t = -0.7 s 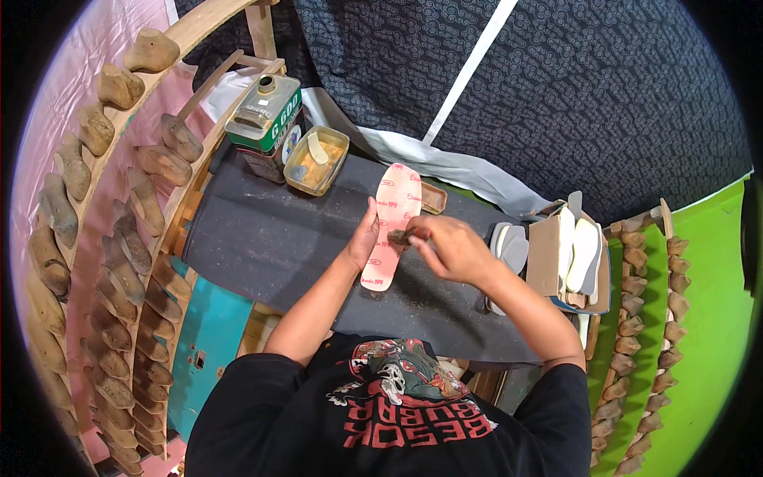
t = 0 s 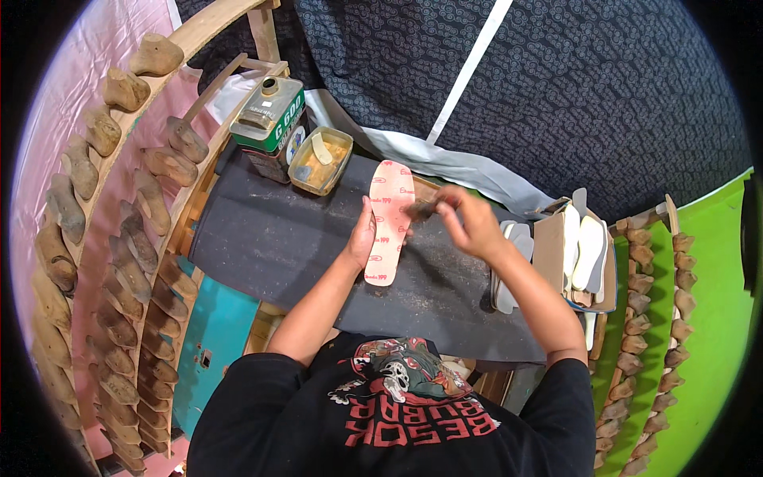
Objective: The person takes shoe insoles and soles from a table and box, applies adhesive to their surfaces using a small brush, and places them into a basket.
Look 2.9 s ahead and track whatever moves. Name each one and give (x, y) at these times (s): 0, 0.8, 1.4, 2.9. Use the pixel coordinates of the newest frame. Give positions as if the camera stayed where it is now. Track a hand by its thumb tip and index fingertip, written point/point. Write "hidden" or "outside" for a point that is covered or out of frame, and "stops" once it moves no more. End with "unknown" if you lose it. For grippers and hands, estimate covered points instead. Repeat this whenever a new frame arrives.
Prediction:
pink insole with red printed logos: (387, 222) (370, 223) (385, 202) (401, 206)
small dark glue brush: (424, 209) (433, 186) (441, 180) (410, 218)
left hand: (363, 197)/(403, 201) (350, 205)/(383, 202) (369, 190)/(399, 197) (383, 194)/(414, 198)
right hand: (441, 212)/(439, 200) (438, 176)/(443, 175) (461, 174)/(459, 166) (425, 239)/(419, 221)

